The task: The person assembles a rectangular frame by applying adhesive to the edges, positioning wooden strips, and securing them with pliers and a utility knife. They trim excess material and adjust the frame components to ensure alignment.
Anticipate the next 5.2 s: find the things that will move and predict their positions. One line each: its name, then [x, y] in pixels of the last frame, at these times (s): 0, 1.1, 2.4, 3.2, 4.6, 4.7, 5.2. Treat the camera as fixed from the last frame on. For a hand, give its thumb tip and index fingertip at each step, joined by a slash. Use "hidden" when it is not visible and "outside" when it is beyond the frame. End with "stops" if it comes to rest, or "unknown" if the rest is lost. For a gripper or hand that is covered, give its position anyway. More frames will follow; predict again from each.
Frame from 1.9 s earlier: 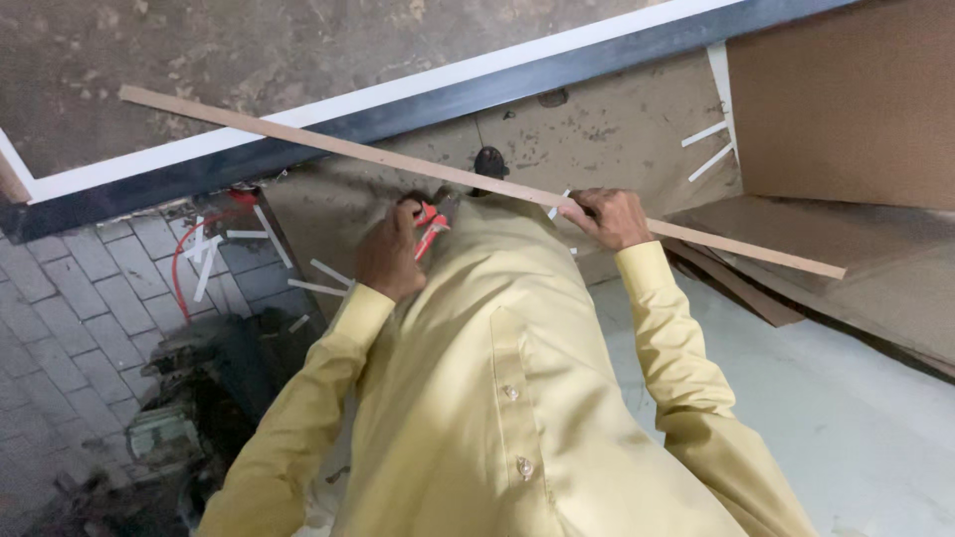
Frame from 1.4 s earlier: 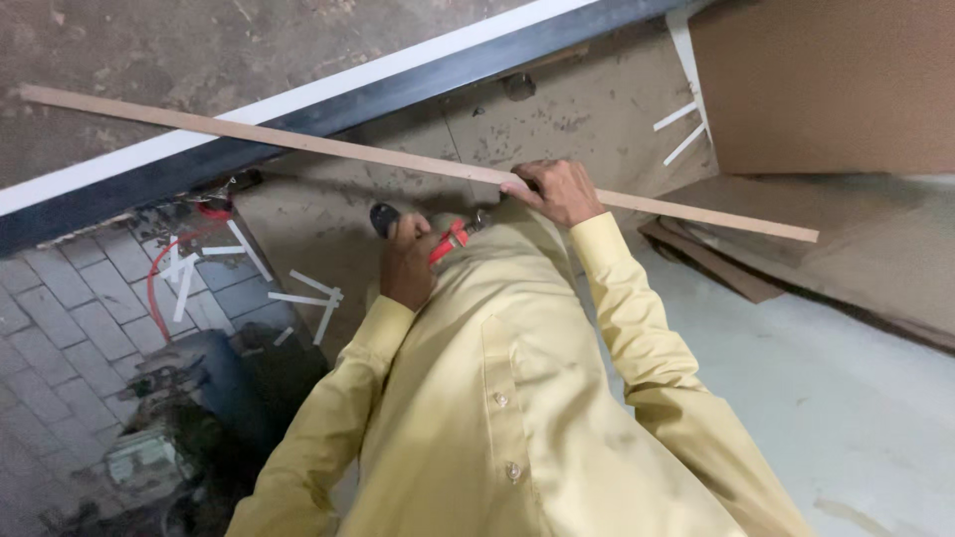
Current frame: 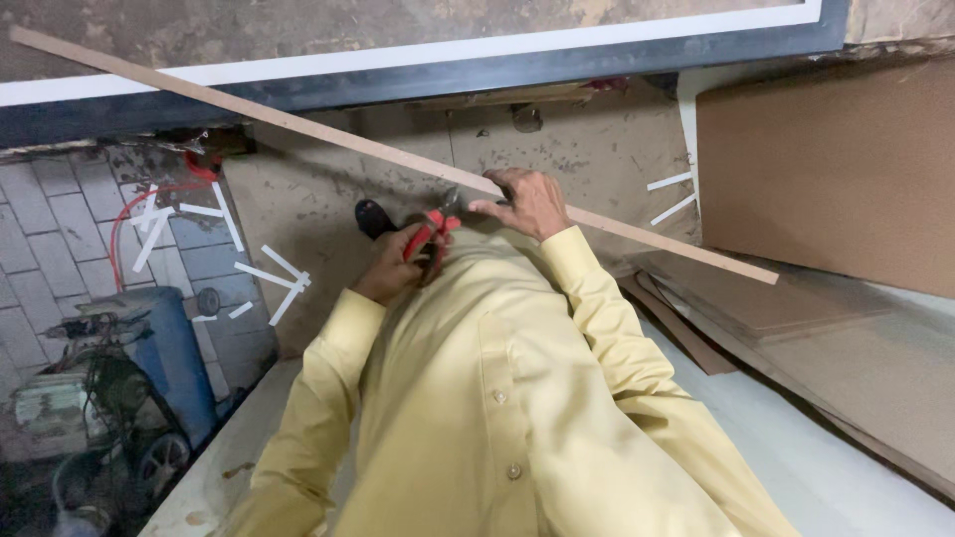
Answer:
red-handled pliers: [434, 228] [415, 198] [416, 197] [417, 202] [410, 193] [409, 195] [389, 224]
left hand: [417, 269]/[433, 244] [409, 229]/[406, 207] [402, 233]/[400, 209] [411, 239]/[399, 210] [400, 229]/[391, 197] [408, 236]/[399, 203] [388, 257]/[370, 224]
right hand: [470, 209]/[487, 180] [476, 199]/[483, 186] [472, 200]/[480, 190] [473, 198]/[482, 186] [470, 193]/[473, 175] [469, 194]/[473, 177] [468, 189]/[468, 166]

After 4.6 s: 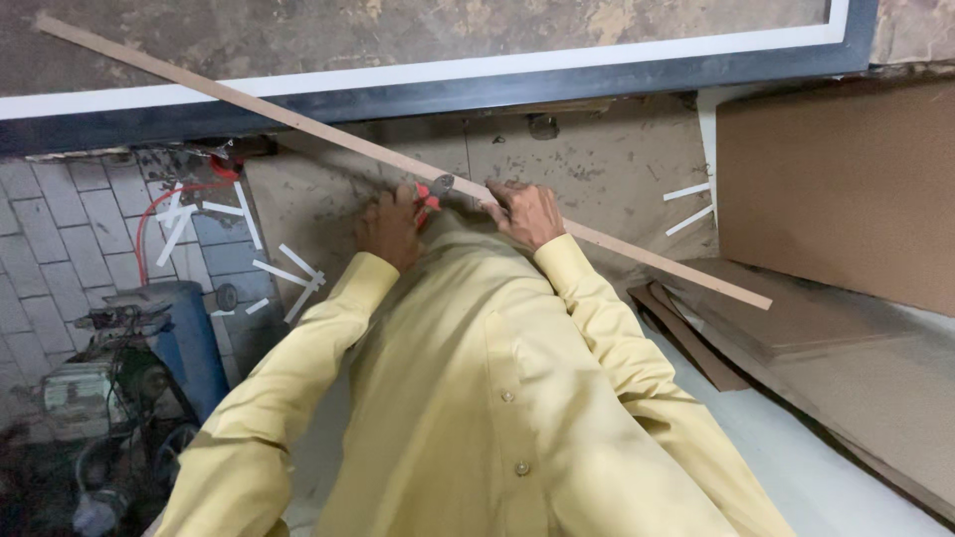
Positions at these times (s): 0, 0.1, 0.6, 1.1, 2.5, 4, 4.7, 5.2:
long thin wooden strip: [415, 167] [414, 165] [412, 162] [390, 157] [352, 154] [358, 136] [377, 138] [380, 141]
red-handled pliers: [425, 201] [424, 202] [404, 230] [388, 205] [402, 231] [377, 176] [360, 198] [463, 236]
left hand: [414, 236]/[407, 205] [422, 243]/[414, 210] [402, 263]/[385, 230] [408, 243]/[406, 199] [405, 270]/[414, 253] [398, 160]/[402, 157] [398, 205]/[392, 200] [454, 256]/[456, 242]
right hand: [484, 204]/[487, 186] [483, 205]/[488, 188] [481, 199]/[483, 177] [436, 180]/[416, 152] [432, 191]/[419, 161] [415, 176]/[402, 141] [538, 234]/[541, 215] [535, 229]/[540, 213]

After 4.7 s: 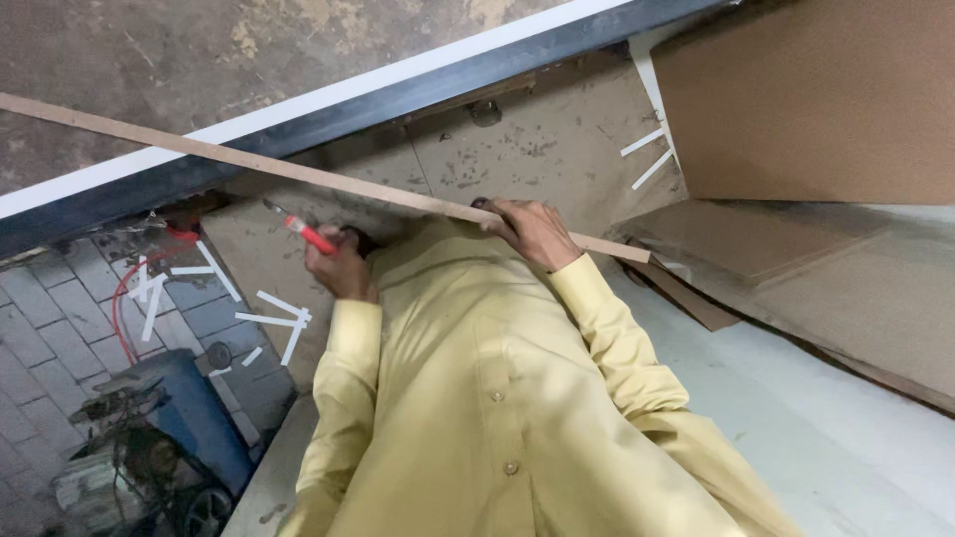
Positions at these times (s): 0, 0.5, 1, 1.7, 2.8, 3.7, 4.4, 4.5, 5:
long thin wooden strip: [298, 173] [301, 175] [310, 182] [292, 178] [276, 168] [280, 167] [273, 166] stops
red-handled pliers: [306, 233] [414, 246] [401, 236] [406, 239] [391, 232] [385, 233] [390, 230] [391, 236] [408, 241]
left hand: [346, 230]/[339, 227] [410, 267]/[409, 254] [395, 265]/[395, 254] [403, 276]/[391, 241] [384, 269]/[374, 220] [377, 280]/[385, 231] [389, 256]/[378, 228] [392, 276]/[388, 232] [419, 272]/[415, 234]
right hand: [484, 227]/[484, 207] [479, 223]/[482, 206] [463, 227]/[470, 216] [459, 226]/[470, 222] [451, 223]/[459, 218] [446, 218]/[453, 212] [449, 222]/[454, 213] [448, 222]/[453, 212] [455, 236]/[442, 207]

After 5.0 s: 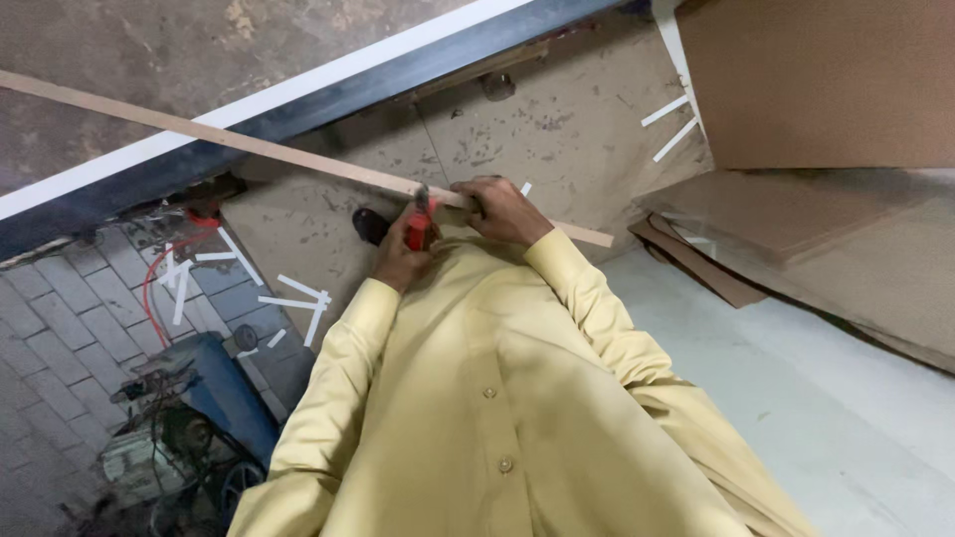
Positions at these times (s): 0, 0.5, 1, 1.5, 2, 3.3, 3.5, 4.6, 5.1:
long thin wooden strip: [273, 151] [278, 143] [298, 146] [310, 141] [309, 143] [288, 151] [289, 152] [280, 149] [231, 127]
red-handled pliers: [419, 222] [484, 216] [532, 245] [579, 250] [634, 245] [598, 244] [599, 251] [489, 272] [399, 307]
left hand: [431, 254]/[427, 215] [432, 255]/[414, 210] [473, 296]/[481, 276] [484, 292]/[487, 255] [488, 256]/[492, 233] [469, 278]/[464, 249] [481, 281]/[478, 246] [425, 293]/[410, 270] [392, 284]/[386, 259]
right hand: [466, 216]/[452, 186] [555, 233]/[550, 209] [515, 235]/[515, 190] [530, 212]/[521, 184] [537, 215]/[514, 189] [511, 223]/[503, 201] [512, 222]/[505, 203] [528, 209]/[516, 195] [579, 158]/[582, 133]

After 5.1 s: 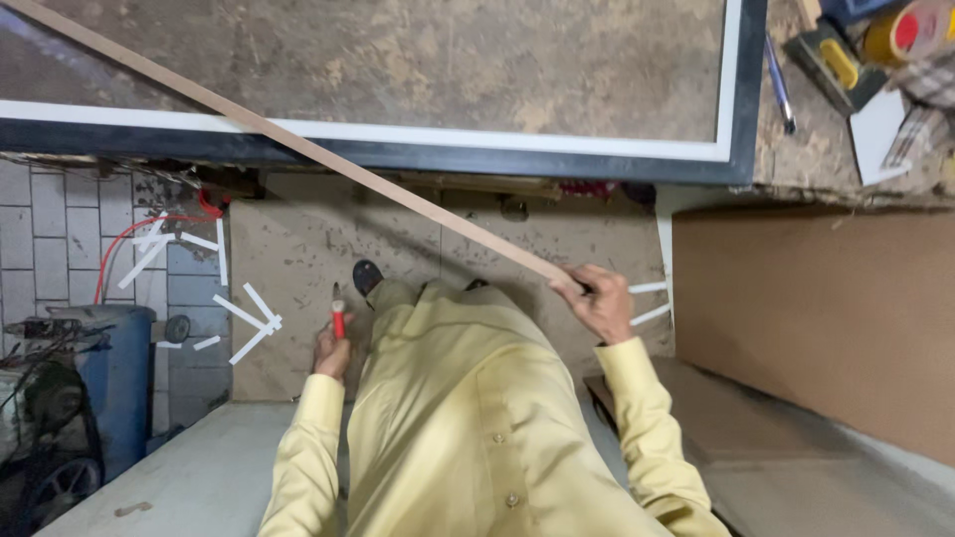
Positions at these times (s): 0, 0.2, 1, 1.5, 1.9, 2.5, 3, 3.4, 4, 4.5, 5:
long thin wooden strip: [284, 137] [334, 80] hidden hidden hidden hidden hidden hidden hidden hidden hidden
red-handled pliers: [339, 316] [294, 304] outside outside outside outside outside outside hidden hidden hidden
yellow utility knife: hidden hidden hidden hidden hidden outside outside outside [715, 71] [559, 165] [523, 152]
short wooden strip: [809, 12] [809, 12] [809, 12] [809, 12] [809, 12] [809, 12] [809, 12] [809, 12] [809, 12] outside outside
left hand: [346, 328]/[353, 304] [316, 330]/[323, 309] [316, 35]/[325, 0] outside unknown
right hand: [551, 282]/[561, 264] [622, 209]/[639, 199] unknown

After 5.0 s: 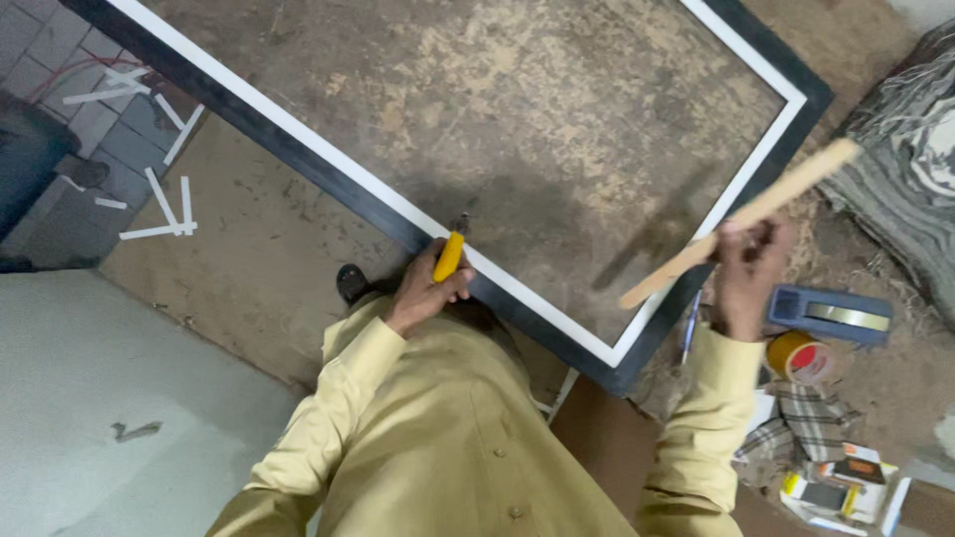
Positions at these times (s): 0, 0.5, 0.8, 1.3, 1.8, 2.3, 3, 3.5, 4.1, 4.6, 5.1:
yellow utility knife: [451, 255] [331, 256] [316, 209] [301, 182] [165, 39] [164, 65] [185, 118] [215, 180] [230, 197] [219, 212] [253, 232]
short wooden strip: [739, 222] [404, 241] [421, 204] [406, 164] [277, 169] [242, 156] [304, 136] [336, 186] [364, 157] [376, 211] [488, 359]
left hand: [470, 272]/[464, 260] [364, 302]/[351, 279] [341, 257]/[338, 248] [321, 237]/[331, 212] [210, 103]/[225, 112] [212, 133]/[219, 142] [235, 195]/[266, 182] [245, 239]/[275, 225] [240, 243]/[266, 227] [237, 234]/[256, 208] [261, 230]/[305, 207]
right hand: [728, 230]/[757, 218] [397, 287]/[433, 251] [407, 252]/[438, 229] [377, 208]/[409, 184] [310, 220]/[316, 184] [293, 242]/[305, 215] [379, 170]/[353, 176] [383, 216]/[376, 218] [362, 185]/[362, 180] [305, 251]/[340, 240] [417, 361]/[447, 371]

